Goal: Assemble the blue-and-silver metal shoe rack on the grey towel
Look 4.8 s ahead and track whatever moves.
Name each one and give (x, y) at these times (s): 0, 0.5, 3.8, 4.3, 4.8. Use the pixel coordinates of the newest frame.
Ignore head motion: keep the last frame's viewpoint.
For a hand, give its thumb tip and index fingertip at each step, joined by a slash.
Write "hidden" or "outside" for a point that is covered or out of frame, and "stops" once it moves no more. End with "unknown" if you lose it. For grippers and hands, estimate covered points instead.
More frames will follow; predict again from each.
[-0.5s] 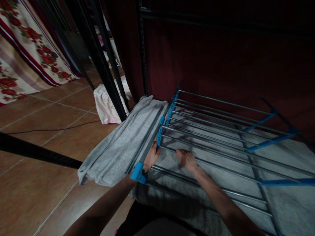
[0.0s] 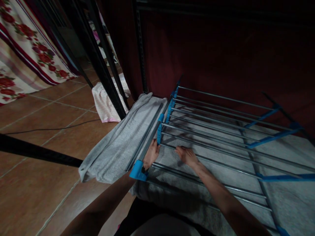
blue-and-silver metal shoe rack: (209, 142) (211, 144) (212, 149) (199, 137) (205, 134)
right hand: (177, 151)/(176, 153) (174, 150)/(176, 151) outside/(281, 235) outside/(279, 228) outside/(277, 224)

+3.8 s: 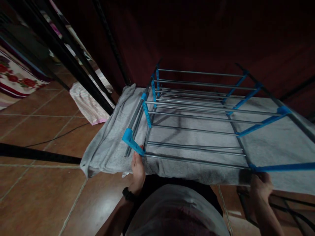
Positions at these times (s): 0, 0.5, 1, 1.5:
blue-and-silver metal shoe rack: (197, 121) (186, 115) (190, 111) (192, 109)
right hand: (253, 176)/(255, 172) (257, 173)/(253, 167) (255, 174)/(251, 165) (253, 173)/(250, 166)

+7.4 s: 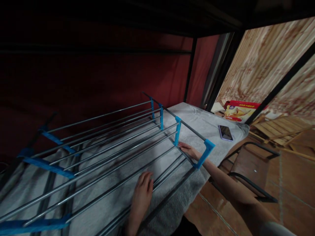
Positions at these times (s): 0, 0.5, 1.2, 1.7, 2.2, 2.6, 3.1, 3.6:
blue-and-silver metal shoe rack: (121, 157) (124, 154) (126, 152) (125, 153) (128, 157) (137, 155) stops
silver metal rod: (132, 175) (134, 170) (133, 171) (133, 174) (132, 172) (138, 169) stops
left hand: (150, 183)/(153, 177) (155, 159)/(159, 155) (154, 160)/(159, 154) (156, 159)/(159, 154) (156, 160)/(160, 158) (147, 169)/(150, 166) (143, 175)/(148, 166) (137, 177)/(140, 169)
right hand: (181, 150)/(178, 146) (176, 151)/(173, 144) (176, 151)/(172, 143) (176, 152)/(172, 143) (176, 153)/(174, 145) stops

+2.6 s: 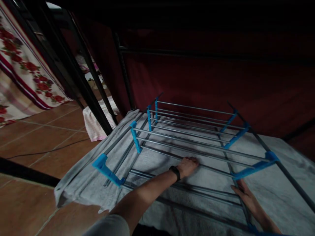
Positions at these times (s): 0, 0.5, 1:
left hand: (193, 167)/(196, 168) (187, 168)/(195, 166) (182, 165)/(187, 162)

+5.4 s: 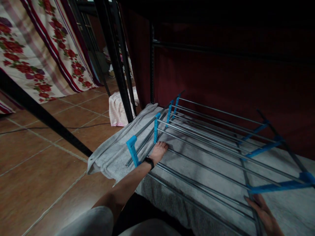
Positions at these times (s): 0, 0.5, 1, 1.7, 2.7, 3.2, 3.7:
left hand: (165, 149)/(167, 149) (164, 149)/(166, 148) (162, 148)/(165, 146) (160, 181)/(166, 180) (157, 144)/(160, 139) (158, 147)/(161, 141) (159, 147)/(161, 143)

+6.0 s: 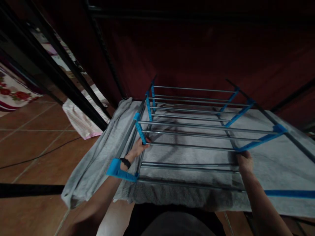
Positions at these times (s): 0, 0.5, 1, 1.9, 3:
blue-and-silver metal shoe rack: (194, 133) (194, 133) (194, 134) (193, 133) (188, 131)

